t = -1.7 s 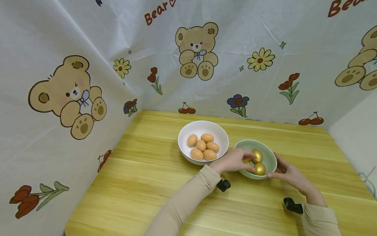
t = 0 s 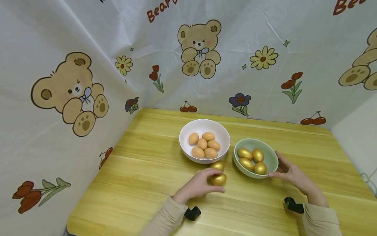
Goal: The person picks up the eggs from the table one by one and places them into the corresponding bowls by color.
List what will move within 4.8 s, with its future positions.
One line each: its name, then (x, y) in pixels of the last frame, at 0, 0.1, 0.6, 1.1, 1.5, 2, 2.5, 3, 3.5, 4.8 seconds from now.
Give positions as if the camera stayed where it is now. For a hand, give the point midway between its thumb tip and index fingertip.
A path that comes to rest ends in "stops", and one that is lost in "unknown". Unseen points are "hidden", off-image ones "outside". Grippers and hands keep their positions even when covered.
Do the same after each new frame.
golden egg: (219, 180) (219, 180) (221, 182) (222, 183) (223, 184) (223, 184) (225, 186) (233, 173) (241, 159) (252, 155)
left hand: (227, 182) (227, 182) (228, 183) (229, 183) (229, 184) (230, 185) (231, 186) (238, 175) (248, 160) (260, 155)

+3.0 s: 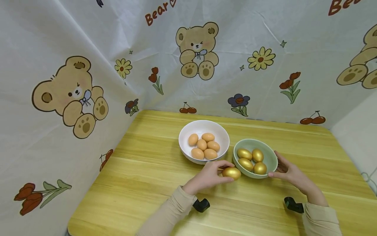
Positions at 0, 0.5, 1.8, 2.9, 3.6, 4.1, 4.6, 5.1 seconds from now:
golden egg: (232, 173) (240, 159) (251, 155) stops
left hand: (237, 175) (246, 159) (259, 155) (258, 156) (253, 158) (237, 166) (217, 175) (212, 172)

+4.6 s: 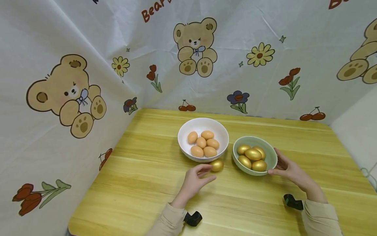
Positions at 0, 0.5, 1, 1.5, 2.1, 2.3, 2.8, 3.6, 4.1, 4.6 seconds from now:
golden egg: (216, 165) (216, 165) (216, 165) (217, 165) (217, 169) (219, 171) (226, 171) (241, 151) stops
left hand: (217, 173) (212, 170) (217, 168) (218, 168) (220, 170) (222, 172) (228, 172) (245, 152) stops

